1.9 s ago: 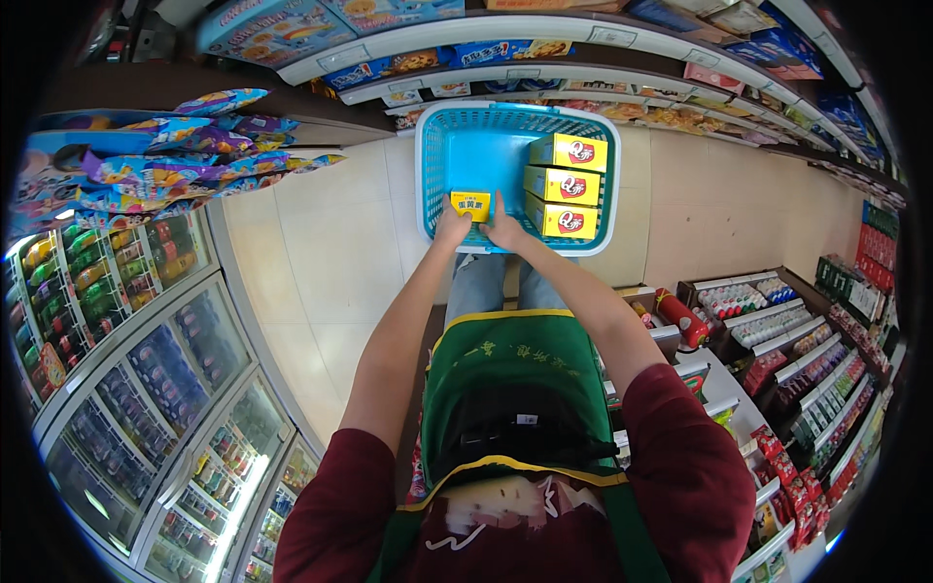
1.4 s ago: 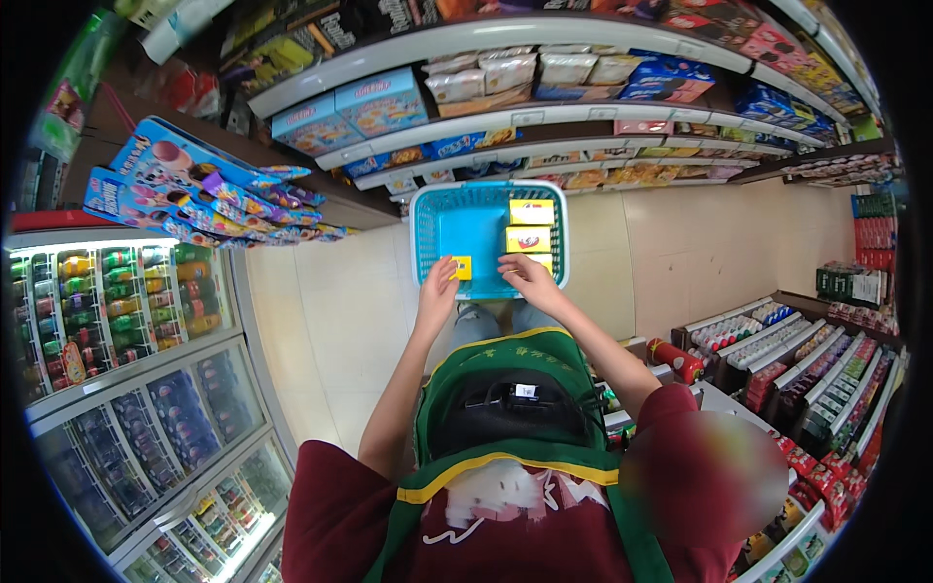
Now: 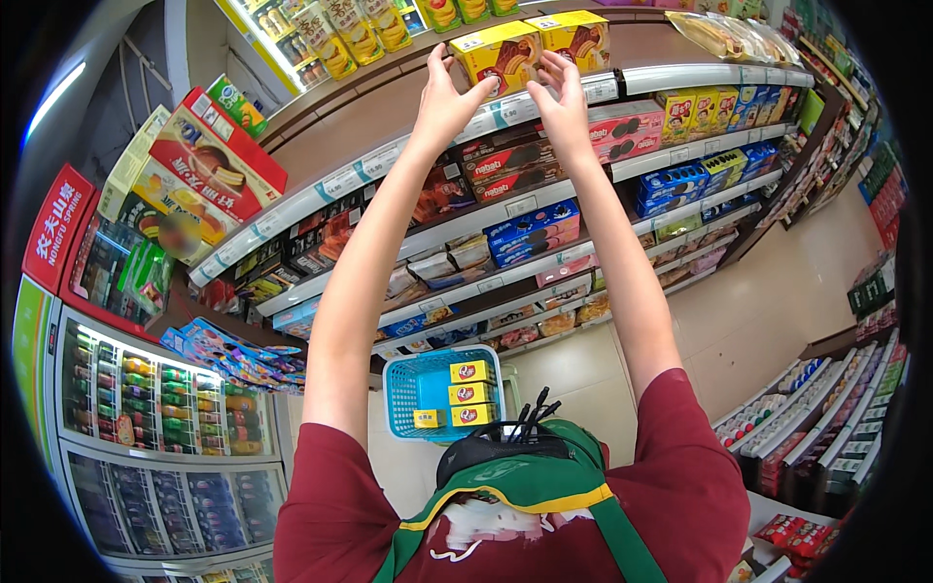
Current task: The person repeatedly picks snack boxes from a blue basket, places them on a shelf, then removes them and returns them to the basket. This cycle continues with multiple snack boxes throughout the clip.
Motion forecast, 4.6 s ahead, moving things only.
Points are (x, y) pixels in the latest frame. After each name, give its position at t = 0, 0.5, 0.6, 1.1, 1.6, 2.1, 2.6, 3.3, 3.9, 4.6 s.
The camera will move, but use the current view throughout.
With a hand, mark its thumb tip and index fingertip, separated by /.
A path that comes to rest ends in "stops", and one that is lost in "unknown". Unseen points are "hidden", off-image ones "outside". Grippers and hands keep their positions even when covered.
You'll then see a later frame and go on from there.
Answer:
yellow snack box: (497, 58) (470, 50) (467, 96) (399, 381) (385, 431) (365, 446) (380, 416) (449, 409) (458, 410) (419, 407)
left hand: (493, 83)/(443, 47) (444, 70)/(400, 27) (425, 129)/(374, 67) (385, 399)/(355, 354) (382, 447)/(357, 406) (362, 459)/(353, 428) (380, 431)/(371, 403) (441, 428)/(437, 417) (447, 438)/(447, 426) (415, 420)/(414, 401)
right hand: (527, 83)/(546, 55) (511, 102)/(549, 47) (497, 144)/(538, 66) (431, 409)/(434, 344) (429, 447)/(418, 403) (411, 461)/(399, 424) (415, 429)/(409, 400) (448, 426)/(472, 419) (454, 434)/(476, 426) (439, 422)/(442, 412)

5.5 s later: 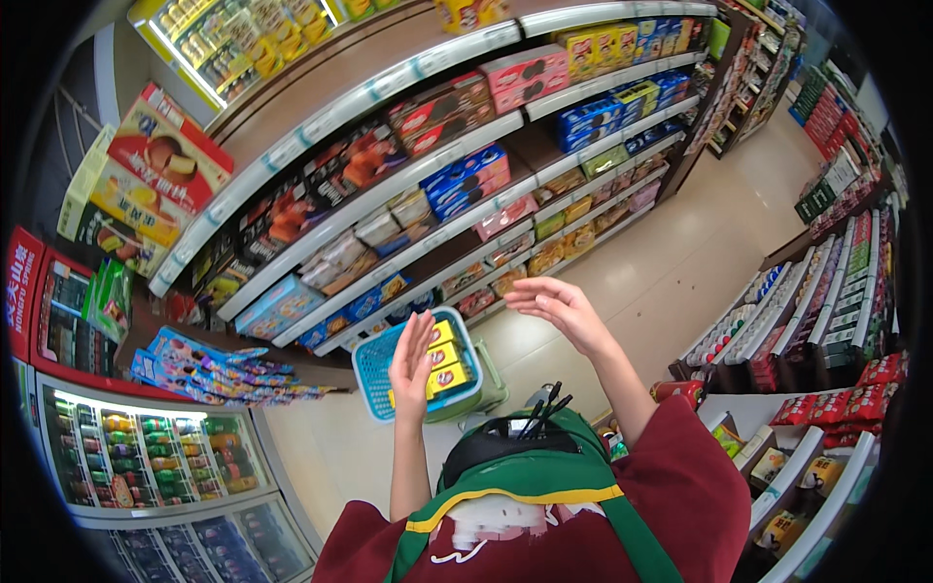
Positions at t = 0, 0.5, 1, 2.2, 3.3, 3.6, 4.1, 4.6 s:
yellow snack box: (472, 12) (472, 12) (472, 12) (480, 23) (562, 189) (597, 229) (635, 302) (565, 377)
left hand: (430, 354)/(415, 313) (506, 249)/(483, 199) (449, 87)/(431, 55) (485, 21)/(417, 9) (537, 177)/(529, 158) (586, 220)/(569, 203) (630, 305)/(606, 284) (571, 398)/(542, 364)
right hand: (534, 299)/(514, 284) (613, 247)/(589, 226) (546, 93)/(530, 76) (501, 23)/outside (570, 211)/(599, 153) (619, 245)/(622, 191) (665, 317)/(657, 264) (594, 388)/(572, 347)

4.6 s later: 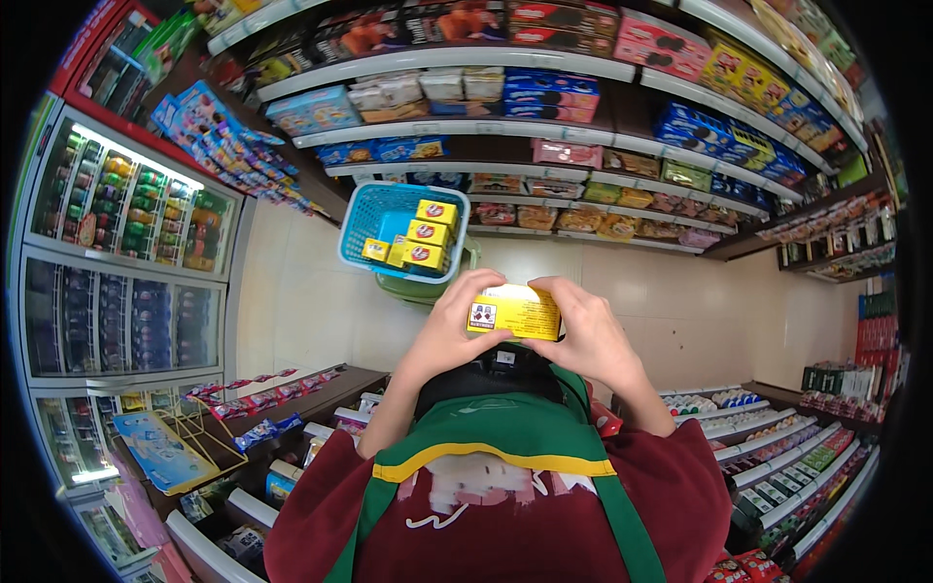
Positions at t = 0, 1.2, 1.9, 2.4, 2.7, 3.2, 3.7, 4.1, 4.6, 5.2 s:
yellow snack box: (513, 312) (387, 244) (381, 221) (390, 243) (394, 243) (393, 240) (395, 243) (395, 244) (390, 238) (383, 233)
left hand: (504, 334)/(499, 282) (380, 260)/(374, 225) (373, 228)/(367, 209) (388, 251)/(379, 244) (395, 270)/(384, 255) (389, 268)/(387, 238) (386, 273)/(391, 244) (389, 274)/(395, 248) (392, 268)/(392, 238) (334, 239)/(336, 215)
right hand: (530, 341)/(536, 285) (401, 262)/(395, 225) (385, 235)/(392, 213) (397, 255)/(402, 235) (396, 260)/(406, 234) (396, 267)/(404, 240) (400, 269)/(412, 242) (402, 271)/(411, 245) (399, 261)/(408, 239) (390, 237)/(393, 225)

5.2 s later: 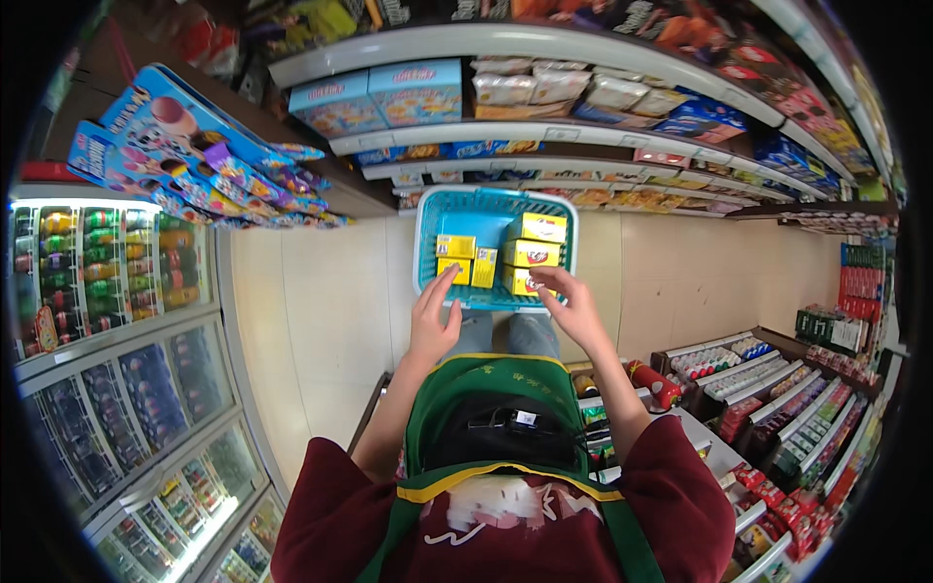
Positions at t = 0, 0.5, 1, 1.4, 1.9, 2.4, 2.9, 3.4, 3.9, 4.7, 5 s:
black and green Franzzi matcha cookie box: (313, 20) (313, 20) (313, 20) (313, 20) (313, 20) (313, 20) (313, 20) (313, 20) (313, 20) (353, 5) outside
left hand: (453, 302)/(455, 269) (525, 363)/(528, 317) (588, 450)/(609, 416) (658, 452)/(696, 414) (701, 437)/(744, 399) (654, 435)/(692, 391) (549, 479)/(547, 453) (512, 418)/(494, 372) (376, 221)/(352, 161) (341, 20)/outside (333, 16)/outside
right hand: (539, 291)/(535, 272) (621, 392)/(612, 366) (673, 467)/(680, 450) (701, 466)/(710, 449) (716, 459)/(728, 442) (696, 460)/(703, 445) (670, 462)/(665, 456) (698, 391)/(693, 379) (645, 319)/(634, 302) (410, 0)/outside (404, 7)/outside

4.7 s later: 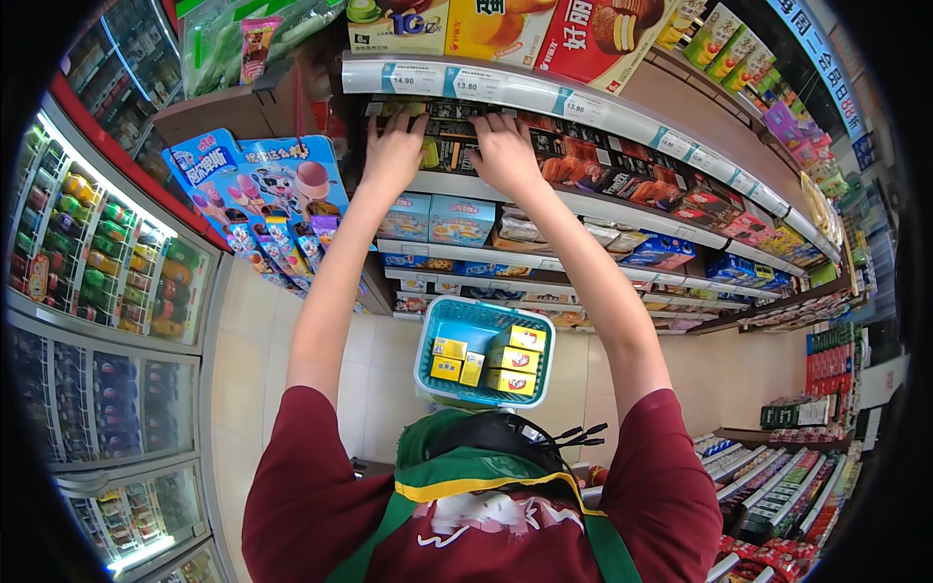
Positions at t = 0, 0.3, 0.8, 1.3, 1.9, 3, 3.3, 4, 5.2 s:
black and green Franzzi matcha cookie box: (437, 146) (443, 141) (525, 270) (565, 337) (571, 380) (466, 336) (472, 322) (462, 328) (456, 328)
left hand: (419, 150)/(421, 114) (421, 149)/(424, 121) (475, 305)/(457, 251) (538, 362)/(521, 314) (558, 391)/(504, 336) (446, 348)/(439, 316) (459, 329)/(469, 310) (444, 357)/(449, 329) (455, 361)/(455, 329)
right hand: (473, 152)/(475, 122) (472, 160)/(473, 130) (534, 293)/(596, 210) (572, 383)/(617, 314) (587, 416)/(617, 358) (499, 352)/(496, 330) (489, 334)/(487, 306) (468, 338)/(471, 319) (461, 337)/(463, 318)

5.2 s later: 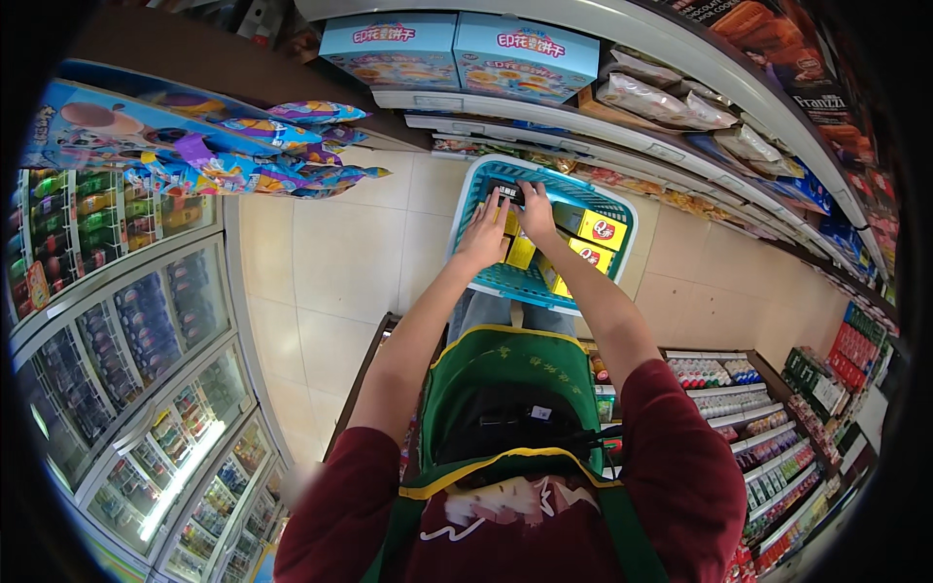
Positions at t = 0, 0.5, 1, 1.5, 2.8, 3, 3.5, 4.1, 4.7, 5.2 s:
black and orange Franzzi chocolate cookie box: (736, 22) (736, 22) (736, 22) outside (612, 385) (613, 407) (602, 282) (526, 221) (503, 198) (505, 197)
left hand: (502, 240)/(505, 198) (503, 235)/(508, 194) (529, 137)/(538, 71) outside (573, 407)/(579, 369) (558, 390)/(568, 357) (567, 287)/(585, 233) (492, 231)/(482, 201) (497, 235)/(485, 205) (502, 242)/(497, 210)
right hand: (513, 206)/(517, 181) (519, 219)/(532, 181) (674, 110)/(688, 77) (729, 20)/outside (622, 429)/(669, 391) (627, 458)/(696, 434) (614, 317)/(639, 281) (535, 239)/(541, 213) (509, 209)/(524, 189) (513, 199)/(526, 199)

